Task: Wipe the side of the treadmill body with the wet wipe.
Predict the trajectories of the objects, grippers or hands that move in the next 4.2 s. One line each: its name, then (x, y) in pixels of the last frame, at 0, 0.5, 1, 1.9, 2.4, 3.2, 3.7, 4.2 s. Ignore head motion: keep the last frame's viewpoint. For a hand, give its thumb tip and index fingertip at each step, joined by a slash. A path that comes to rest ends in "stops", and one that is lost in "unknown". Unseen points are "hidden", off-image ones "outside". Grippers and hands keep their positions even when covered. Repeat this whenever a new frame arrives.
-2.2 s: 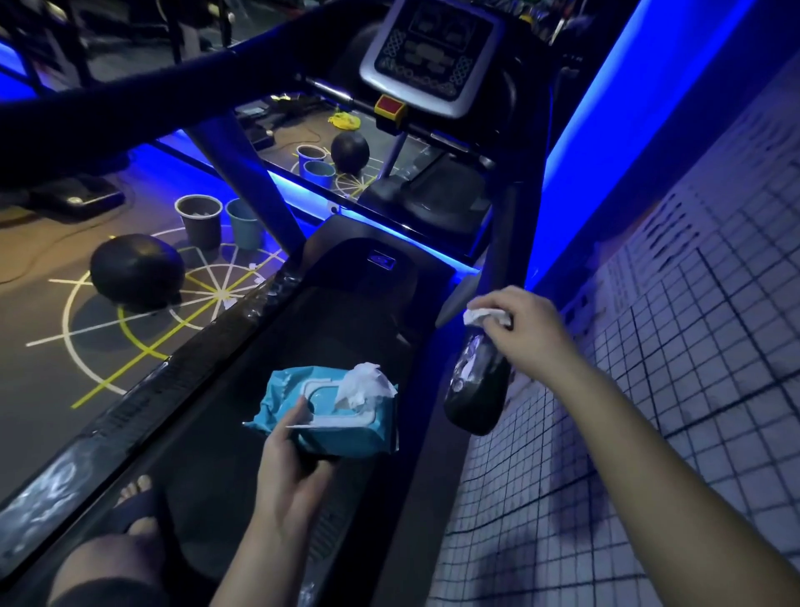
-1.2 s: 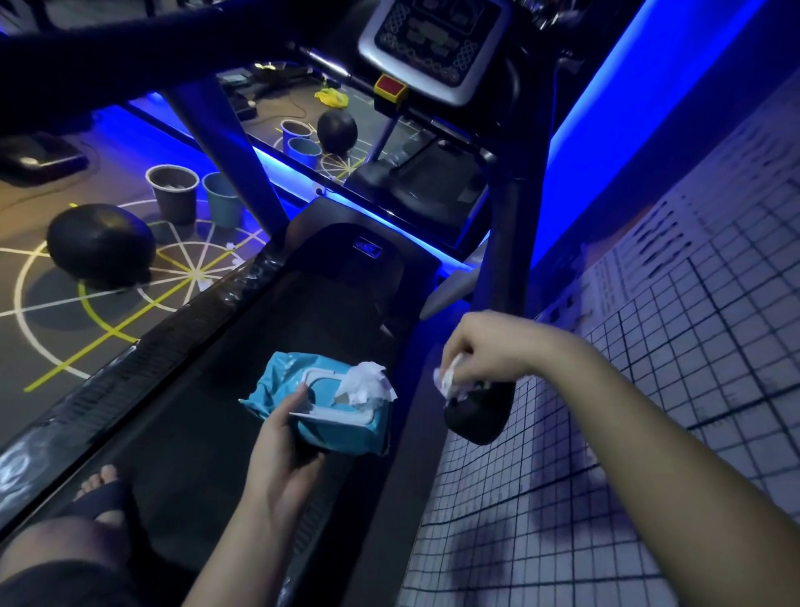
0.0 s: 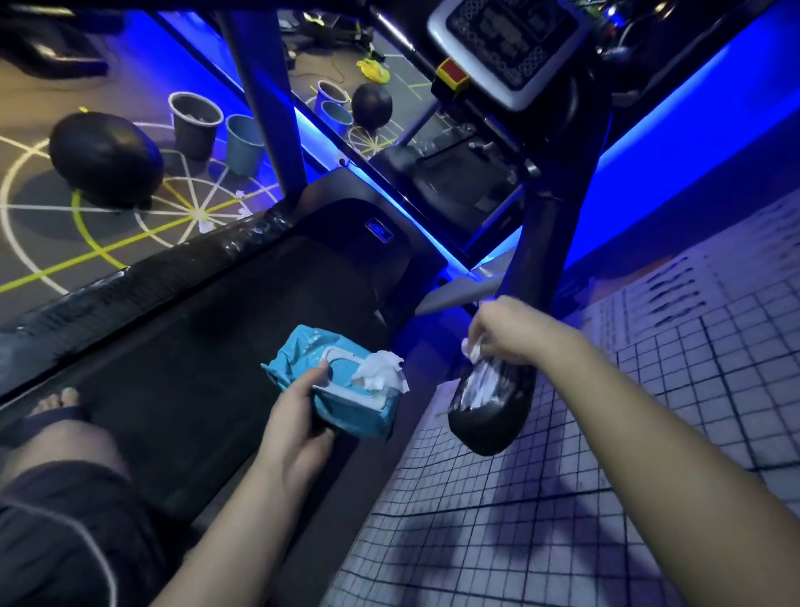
teal wet wipe pack: (335, 380) (330, 372) (337, 376) (54, 322) outside (156, 323) (233, 413) (279, 443)
crumpled white wet wipe: (471, 348) (459, 366) (518, 328) (212, 335) (176, 112) hidden hidden hidden
white wet wipe: (381, 372) (374, 363) (382, 372) (127, 305) (66, 221) (222, 326) (307, 442) (441, 448)
left hand: (330, 365)/(341, 361) (326, 355)/(336, 352) (334, 359)/(342, 354) (27, 286)/(68, 308) outside/(15, 231) (172, 300)/(162, 292) (241, 391)/(241, 383) (289, 424)/(281, 412)
right hand: (466, 352)/(468, 357) (461, 360)/(450, 371) (515, 329)/(509, 327) (211, 342)/(211, 344) (164, 137)/(192, 147) (203, 333)/(211, 305) (318, 425)/(324, 435) (507, 411)/(491, 414)

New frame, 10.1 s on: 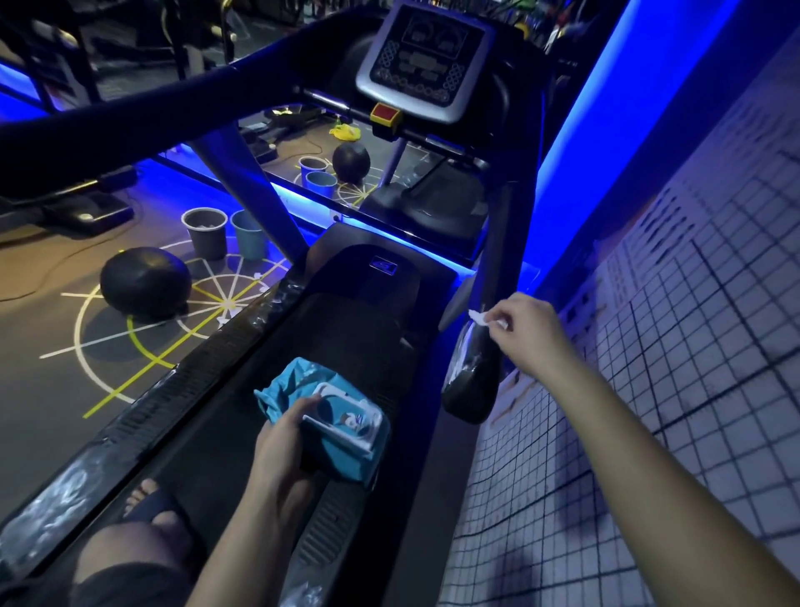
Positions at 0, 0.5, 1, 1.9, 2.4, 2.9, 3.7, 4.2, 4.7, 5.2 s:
teal wet wipe pack: hidden hidden (360, 379) (364, 345) (364, 346) (366, 351) (366, 358) (359, 356) (354, 349) (360, 353)
white wet wipe: (485, 319) (459, 360) (472, 284) (458, 299) (456, 342) (457, 333) (456, 344) (449, 321) (440, 377) (443, 372)
right hand: (499, 324)/(489, 323) (477, 357)/(468, 352) (490, 279)/(474, 278) (459, 298)/(468, 298) (455, 334)/(456, 340) (456, 322)/(461, 325) (452, 339)/(453, 340) (443, 323)/(446, 324) (439, 374)/(436, 376) (437, 367)/(439, 366)

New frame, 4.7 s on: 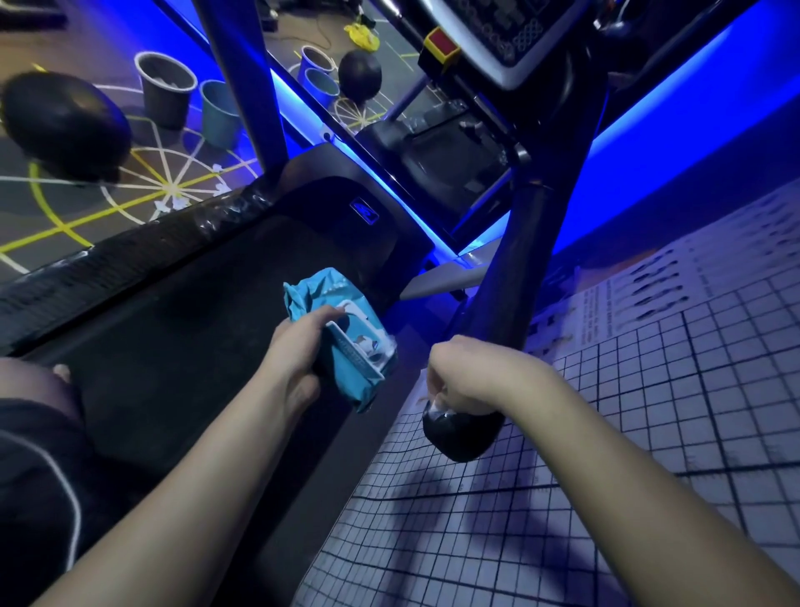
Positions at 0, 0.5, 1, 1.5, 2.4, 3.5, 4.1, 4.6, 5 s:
teal wet wipe pack: (341, 335) (348, 342) (332, 342) (341, 350) (332, 323) (324, 328) (334, 339) (337, 348) (335, 357)
white wet wipe: (435, 403) (442, 400) (459, 343) (464, 313) (459, 336) (424, 412) (461, 355) (478, 339) (440, 398)
left hand: (348, 312)/(347, 311) (353, 321)/(353, 318) (335, 322)/(336, 319) (347, 328)/(347, 325) (334, 302)/(335, 300) (323, 307)/(327, 303) (333, 319)/(338, 315) (336, 325)/(343, 321) (334, 337)/(340, 330)
right hand: (436, 400)/(430, 400) (437, 394)/(438, 390) (450, 340)/(453, 338) (468, 307)/(459, 303) (457, 332)/(452, 334) (413, 404)/(416, 406) (455, 343)/(454, 345) (474, 331)/(472, 335) (436, 392)/(430, 391)

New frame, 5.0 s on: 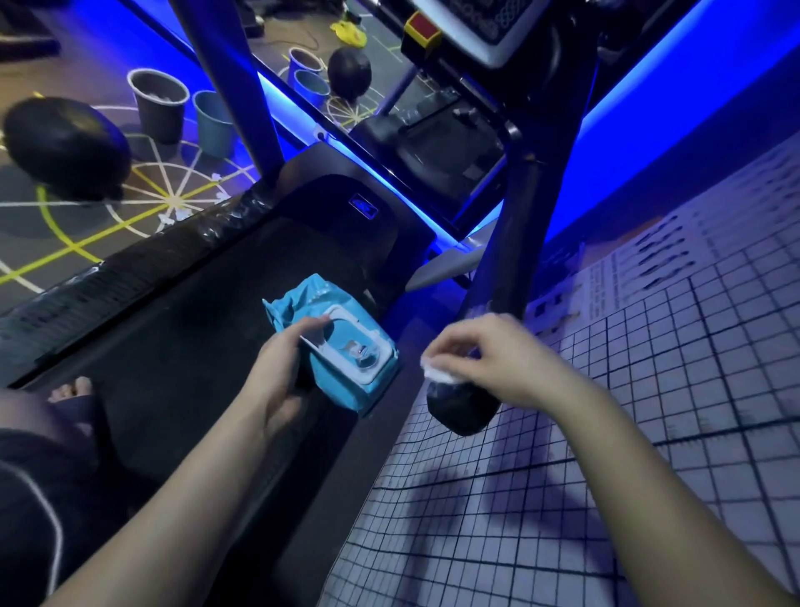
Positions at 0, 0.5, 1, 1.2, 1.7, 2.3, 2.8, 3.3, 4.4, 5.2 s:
teal wet wipe pack: (335, 342) (327, 340) (332, 342) (330, 343) (112, 333) outside (68, 280) (145, 393) (178, 491) (205, 427)
white wet wipe: (439, 372) (443, 351) (472, 309) (432, 381) (248, 330) (124, 135) hidden hidden hidden hidden
white wet wipe: hidden hidden hidden hidden hidden hidden (115, 293) (186, 428) (312, 514) (348, 488)
left hand: (333, 323)/(339, 316) (323, 321)/(328, 315) (329, 321)/(333, 313) (328, 323)/(334, 315) (99, 309)/(119, 303) outside (58, 254)/(74, 265) (153, 374)/(159, 374) (183, 475)/(179, 445) (203, 405)/(215, 389)
right hand: (434, 366)/(428, 366) (438, 343)/(438, 343) (467, 303)/(469, 307) (423, 373)/(431, 376) (252, 319)/(250, 317) (143, 143)/(145, 138) (123, 242)/(118, 227) (180, 438)/(200, 407) (398, 426)/(349, 442) (412, 416)/(378, 409)

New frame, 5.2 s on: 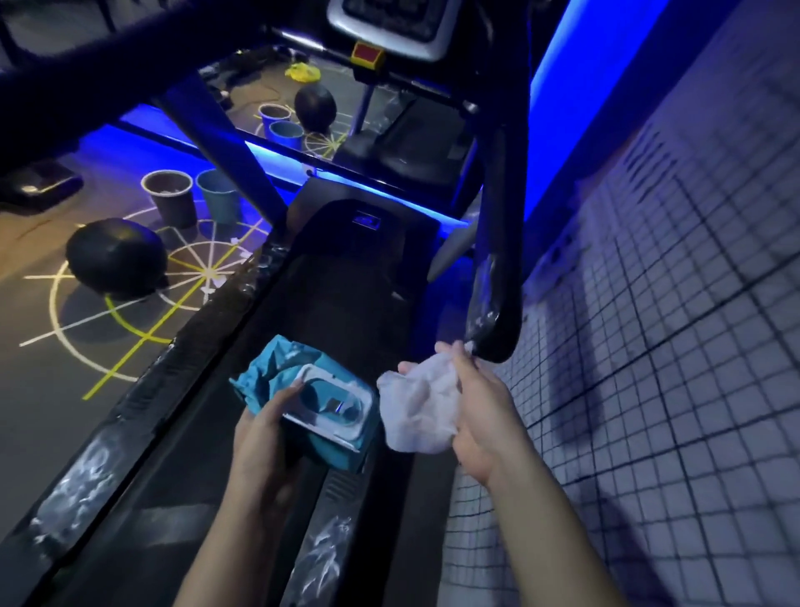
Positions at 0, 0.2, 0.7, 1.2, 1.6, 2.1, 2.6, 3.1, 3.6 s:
teal wet wipe pack: (310, 402) (279, 414) (308, 370) (362, 312) (371, 312) (377, 306) (380, 309) (390, 321) (382, 320)
white wet wipe: (420, 404) (389, 395) (436, 344) (499, 238) (482, 249) (477, 266) (473, 299) (475, 324) (505, 284)
left hand: (305, 384)/(307, 378) (272, 399)/(280, 387) (305, 353)/(312, 342) (360, 297)/(357, 290) (368, 300)/(367, 294) (374, 295)/(372, 288) (375, 296)/(371, 289) (386, 307)/(382, 301) (379, 307)/(378, 300)
right hand: (448, 342)/(424, 348) (389, 391)/(377, 377) (449, 341)/(429, 325) (490, 223)/(482, 206) (483, 247)/(478, 249) (488, 265)/(477, 268) (485, 297)/(475, 302) (492, 332)/(471, 321) (516, 256)/(509, 243)

